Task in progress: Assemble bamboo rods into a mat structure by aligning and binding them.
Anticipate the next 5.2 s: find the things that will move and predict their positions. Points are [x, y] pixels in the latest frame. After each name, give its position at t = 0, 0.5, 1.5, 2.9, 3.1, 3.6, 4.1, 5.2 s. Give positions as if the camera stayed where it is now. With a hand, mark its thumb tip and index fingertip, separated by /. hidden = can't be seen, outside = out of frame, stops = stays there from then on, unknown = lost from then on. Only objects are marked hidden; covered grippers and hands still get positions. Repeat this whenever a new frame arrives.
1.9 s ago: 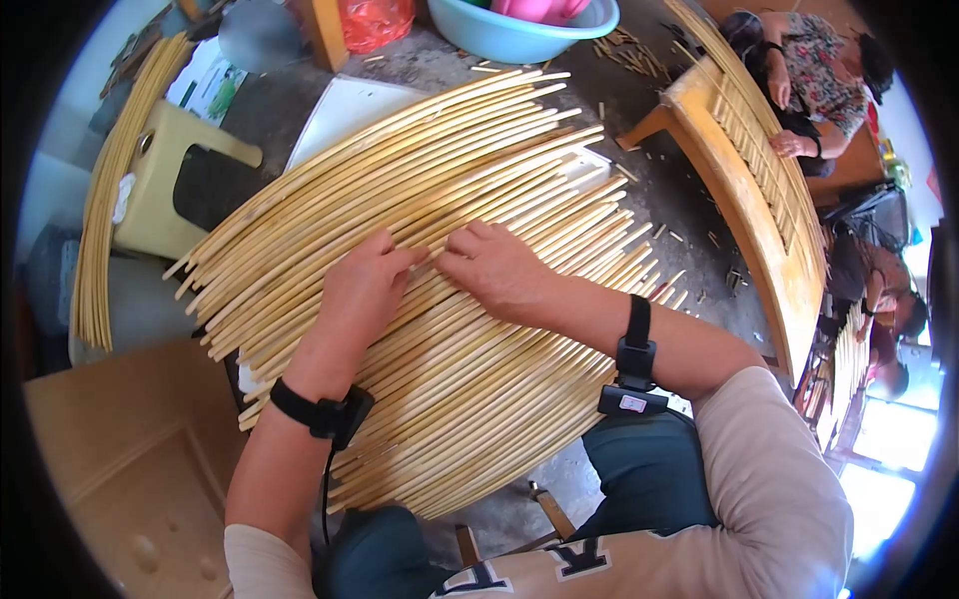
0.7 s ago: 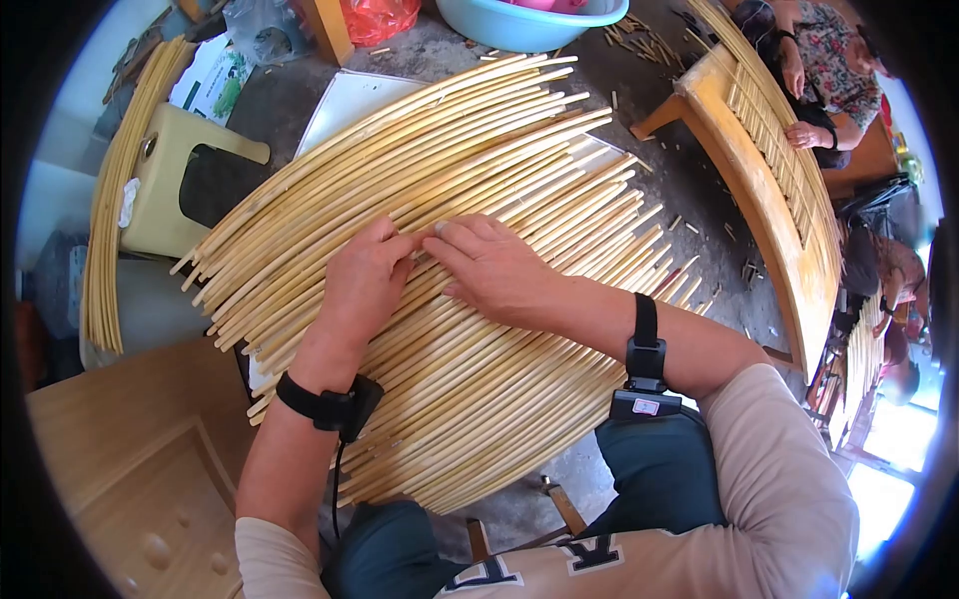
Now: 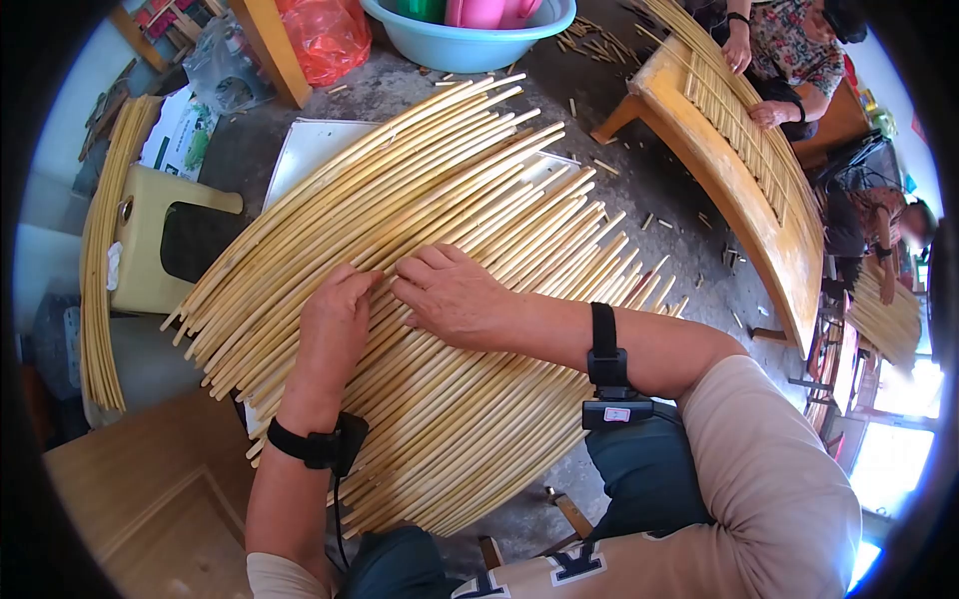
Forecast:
mat of strung bamboo rods: [424, 320] [415, 322] [403, 328] [412, 318] [408, 318] [406, 321] [399, 322] [396, 325]
left hand: [361, 285]/[373, 272] [356, 281]/[366, 266] [349, 275]/[359, 259] [376, 315]/[368, 273] [358, 292]/[354, 259] [358, 292]/[357, 265] [362, 307]/[358, 264] [360, 301]/[354, 260]
right hand: [407, 319]/[400, 285] [413, 283]/[393, 251] [399, 279]/[377, 268] [405, 274]/[390, 243] [406, 280]/[391, 242] [404, 287]/[388, 246] [403, 288]/[383, 272] [401, 289]/[377, 264]

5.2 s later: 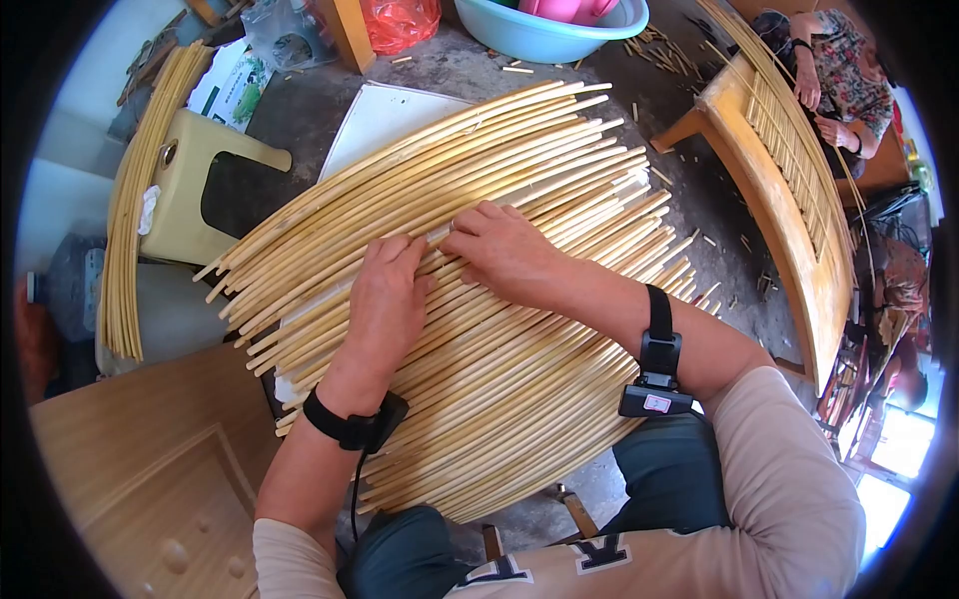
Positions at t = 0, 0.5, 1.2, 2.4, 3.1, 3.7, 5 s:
mat of strung bamboo rods: [458, 308] [477, 302] [457, 298] [443, 297] [451, 300] [448, 303] [455, 296]
left hand: [424, 280]/[425, 237] [422, 271]/[430, 238] [389, 245]/[414, 220] [385, 220]/[396, 204] [376, 230]/[405, 210] [372, 222]/[389, 194] [376, 227]/[380, 186]
right hand: [468, 273]/[446, 244] [452, 270]/[443, 244] [471, 238]/[452, 211] [451, 224]/[436, 200] [446, 229]/[428, 199] [446, 240]/[430, 212] [439, 219]/[435, 187]

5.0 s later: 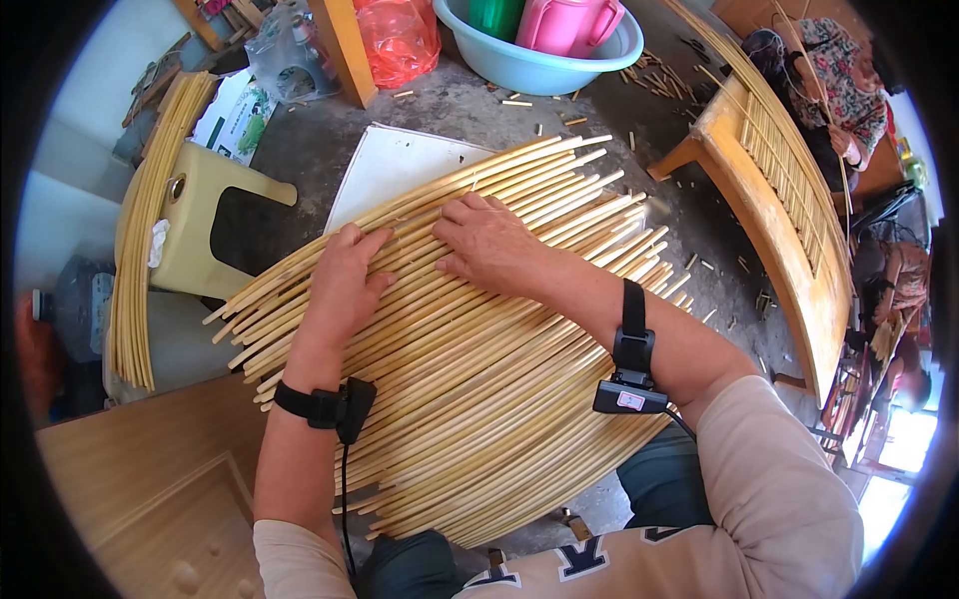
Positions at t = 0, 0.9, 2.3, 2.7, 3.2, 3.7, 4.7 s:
mat of strung bamboo rods: [462, 337] [453, 337] [441, 327] [399, 350] [394, 347] [392, 345] [399, 349]
left hand: [385, 271]/[387, 232] [378, 260]/[387, 228] [352, 240]/[368, 219] [293, 250]/[308, 232] [312, 305]/[321, 264] [307, 308]/[306, 295] [320, 294]/[304, 278]
right hand: [445, 263]/[440, 232] [426, 276]/[410, 225] [426, 246]/[402, 214] [461, 138]/[436, 117] [359, 328]/[358, 320] [358, 330]/[349, 318] [380, 380]/[343, 320]

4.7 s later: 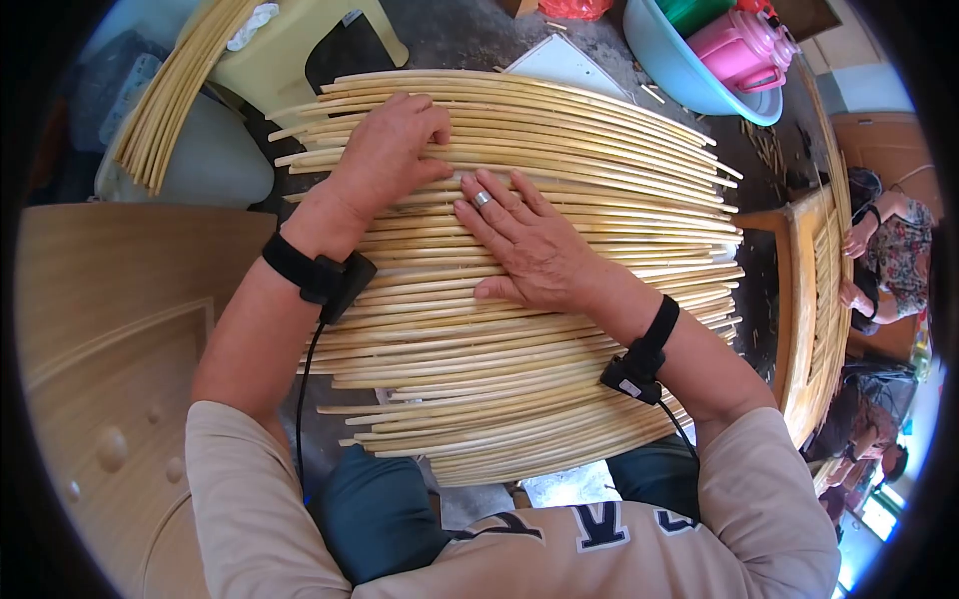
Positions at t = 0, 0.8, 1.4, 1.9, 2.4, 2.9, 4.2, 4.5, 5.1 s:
left hand: [438, 158]/[434, 133] [446, 155]/[438, 127] [440, 152]/[434, 126] [438, 154]/[434, 126] [438, 154]/[435, 126] [438, 154]/[435, 126] [438, 155]/[434, 129] [440, 157]/[435, 133] [415, 289]/[423, 249]
right hand: [472, 282]/[460, 198] [475, 314]/[445, 255] [505, 364]/[471, 299] [476, 336]/[455, 256] [461, 323]/[439, 253] [434, 308]/[414, 244] [465, 207]/[453, 185] [471, 201]/[463, 165] [470, 201]/[456, 172]

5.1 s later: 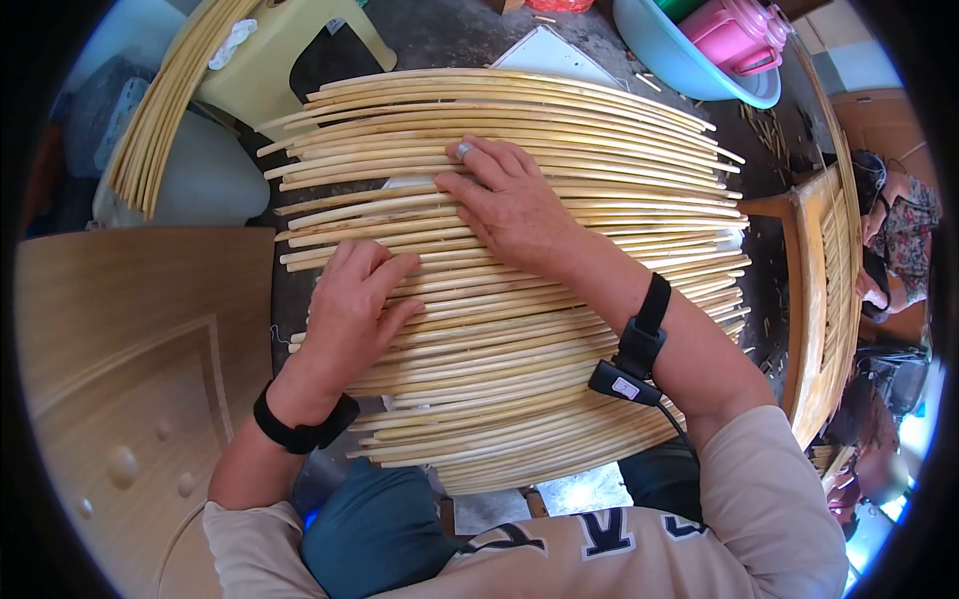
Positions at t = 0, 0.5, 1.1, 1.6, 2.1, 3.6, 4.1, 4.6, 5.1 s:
left hand: [409, 300]/[414, 259] [412, 304]/[423, 267] [413, 309]/[419, 271] [421, 307]/[422, 276] [422, 296]/[419, 262] [424, 261]/[414, 228] [422, 243]/[411, 209] [414, 220]/[410, 191] [394, 177]/[405, 151]
right hand: [461, 206]/[445, 178] [461, 204]/[446, 175] [431, 175]/[430, 143] [432, 176]/[435, 135] [432, 176]/[436, 135] unknown

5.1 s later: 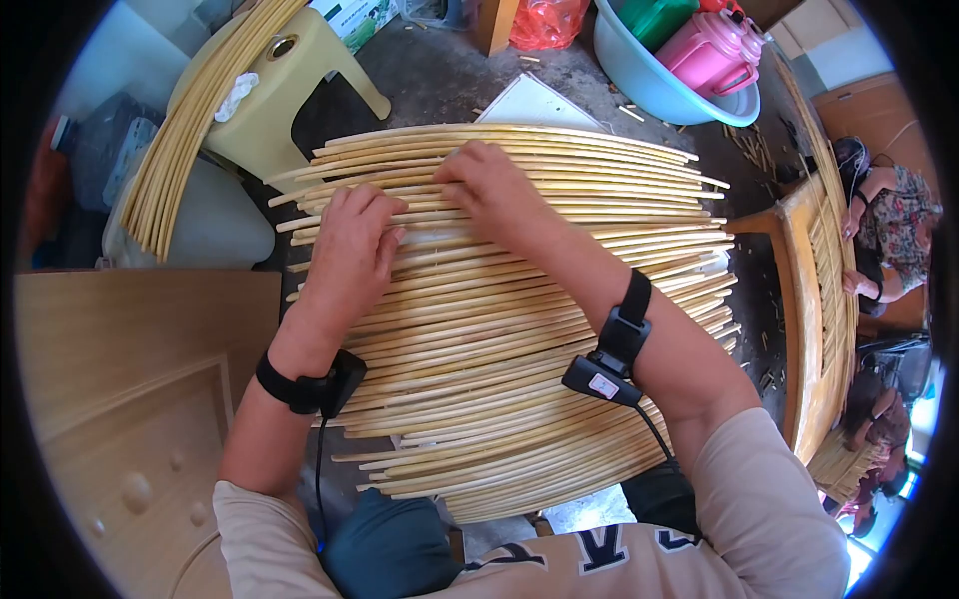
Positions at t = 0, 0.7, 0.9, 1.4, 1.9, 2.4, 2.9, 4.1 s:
left hand: [396, 231]/[404, 207] [413, 244]/[421, 226] [405, 233]/[414, 217] [419, 137]/[418, 121] [423, 147]/[418, 133] [427, 139]/[422, 126] [412, 161]/[416, 143] [418, 189]/[435, 178]
right hand: [443, 198]/[440, 178] [437, 205]/[449, 177] [448, 186]/[458, 164] [473, 143]/[466, 126] [452, 147]/[451, 128] [455, 126]/[455, 115] [453, 115]/[460, 101] [466, 110]/[474, 99]

